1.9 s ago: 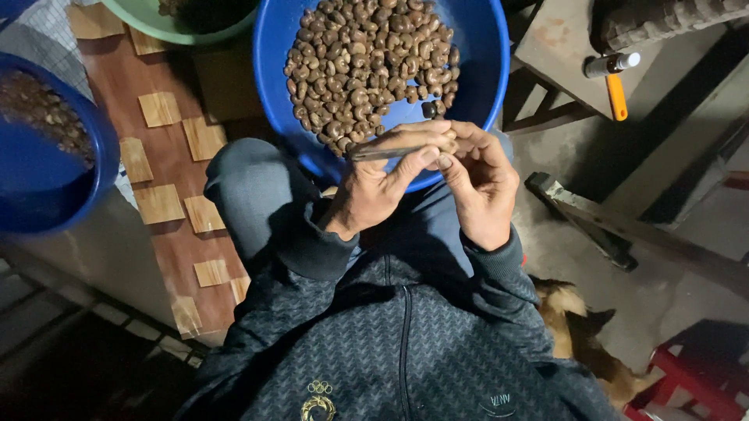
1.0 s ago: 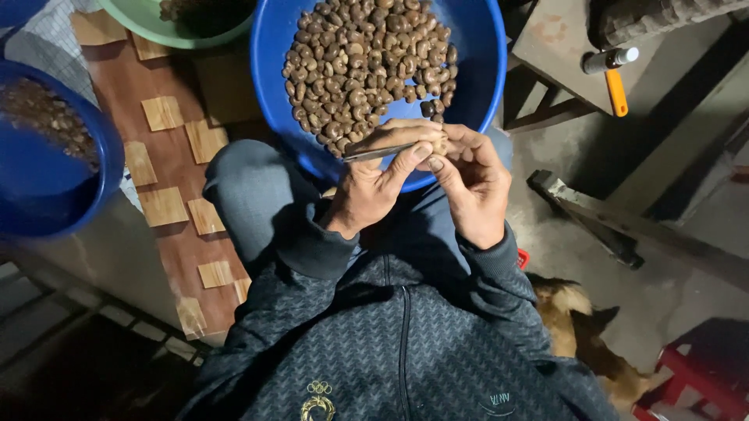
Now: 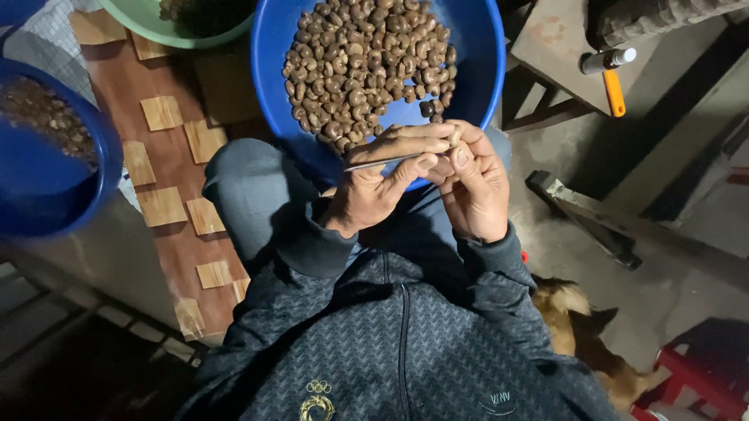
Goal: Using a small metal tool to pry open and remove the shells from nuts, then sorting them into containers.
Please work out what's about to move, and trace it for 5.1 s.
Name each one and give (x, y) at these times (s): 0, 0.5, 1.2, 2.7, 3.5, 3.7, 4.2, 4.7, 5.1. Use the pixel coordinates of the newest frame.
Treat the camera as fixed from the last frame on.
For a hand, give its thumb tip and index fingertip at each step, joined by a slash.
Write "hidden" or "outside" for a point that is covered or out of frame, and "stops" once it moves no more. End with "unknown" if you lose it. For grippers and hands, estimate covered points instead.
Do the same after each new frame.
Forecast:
small metal blade: (389, 160) (387, 159) (385, 153) (386, 154) (388, 158) (387, 157) (392, 162) (396, 161) (404, 165)
right hand: (460, 151)/(450, 126) (455, 154)/(452, 124) (452, 154)/(450, 126) (452, 151)/(455, 129) (449, 150)/(462, 122) (449, 154)/(462, 126) (448, 153)/(460, 127) (447, 154)/(456, 129) (446, 154)/(475, 122)

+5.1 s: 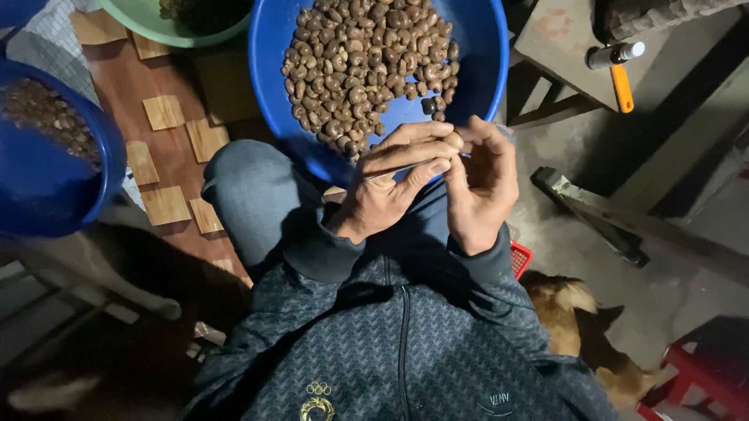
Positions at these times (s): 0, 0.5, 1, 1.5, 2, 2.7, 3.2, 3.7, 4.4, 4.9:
small metal blade: (404, 166) (394, 161) (388, 156) (391, 149) (332, 124) (243, 104) (285, 100) (366, 146) (379, 153) (375, 153)
cashew nut: (453, 141) (453, 147) (450, 149) (468, 153) hidden hidden hidden hidden hidden hidden
left hand: (447, 160)/(457, 147) (442, 155)/(452, 144) (434, 152)/(447, 140) (433, 148)/(445, 138) (364, 114)/(380, 86) (283, 94)/(283, 61) (329, 99)/(335, 76) (413, 152)/(423, 141) (426, 149)/(433, 135) (422, 145)/(429, 136)
right hand: (447, 153)/(477, 121) (443, 156)/(488, 122) (440, 158)/(484, 127) (456, 161)/(495, 131) (497, 242)/(501, 246) (386, 139)/(386, 123) (378, 142)/(378, 133) (434, 171)/(445, 126) (433, 153)/(448, 113) (446, 156)/(449, 119)

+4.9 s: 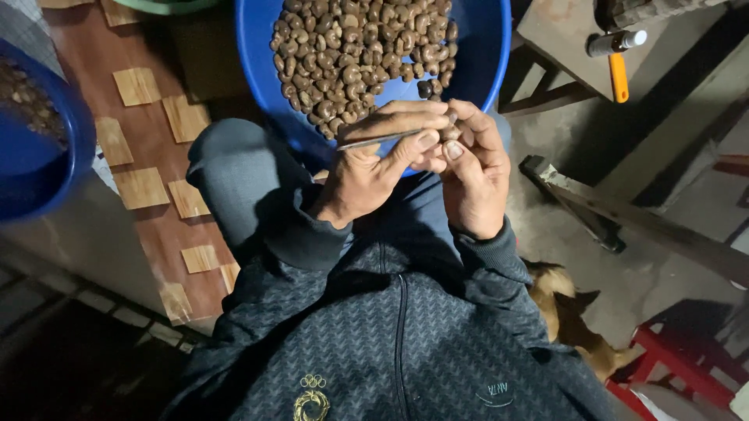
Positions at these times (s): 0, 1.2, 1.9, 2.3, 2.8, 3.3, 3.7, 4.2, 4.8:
small metal blade: (384, 138) (384, 137) (375, 128) (377, 126) (371, 120) (378, 123) (383, 133) (375, 132) (375, 137)
left hand: (434, 130)/(442, 120) (431, 129)/(442, 115) (421, 126)/(435, 112) (424, 126)/(440, 113) (421, 120)/(434, 112) (427, 126)/(440, 118) (436, 135)/(446, 122) stops
right hand: (453, 143)/(456, 104) (448, 144)/(455, 108) (453, 152)/(449, 113) (455, 149)/(455, 103) (444, 146)/(461, 105) (435, 146)/(460, 106) (454, 142)/(458, 111) (463, 140)/(453, 119) (462, 145)/(459, 102)

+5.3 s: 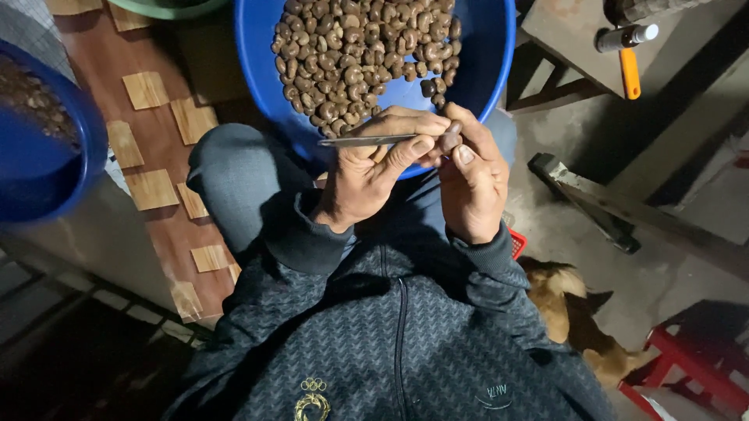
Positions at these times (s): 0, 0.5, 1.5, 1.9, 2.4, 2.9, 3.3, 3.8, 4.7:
small metal blade: (372, 140) (378, 144) (386, 147) (380, 148) (373, 143) (377, 149) (381, 156) (372, 148) (372, 142)
left hand: (426, 140)/(439, 129) (435, 139)/(443, 129) (435, 136)/(443, 124) (429, 137)/(441, 123) (432, 138)/(443, 121) (432, 140)/(443, 124) (440, 147)/(451, 130) (435, 144)/(444, 129) (432, 141)/(444, 126)
right hand: (459, 151)/(455, 108) (452, 149)/(450, 118) (436, 145)/(446, 122) (449, 143)/(456, 112) (461, 141)/(462, 111) (453, 147)/(465, 116) (458, 147)/(470, 116) (442, 152)/(468, 120) (437, 148)/(464, 120)

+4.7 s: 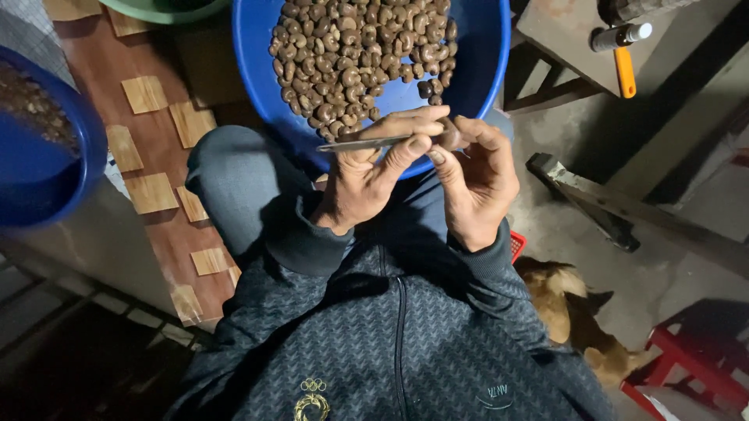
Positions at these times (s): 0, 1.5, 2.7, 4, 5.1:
small metal blade: (370, 144) (378, 138) (322, 143) (262, 57) (338, 148)
cashew nut: (448, 136) (470, 147) hidden hidden hidden
left hand: (429, 142)/(441, 127) (429, 135)/(440, 126) (346, 143)/(351, 115) (312, 64)/(325, 41) (381, 148)/(392, 138)
right hand: (436, 149)/(461, 120) (452, 151)/(466, 141) (502, 163)/(529, 143) (367, 96)/(371, 93) (401, 148)/(400, 123)

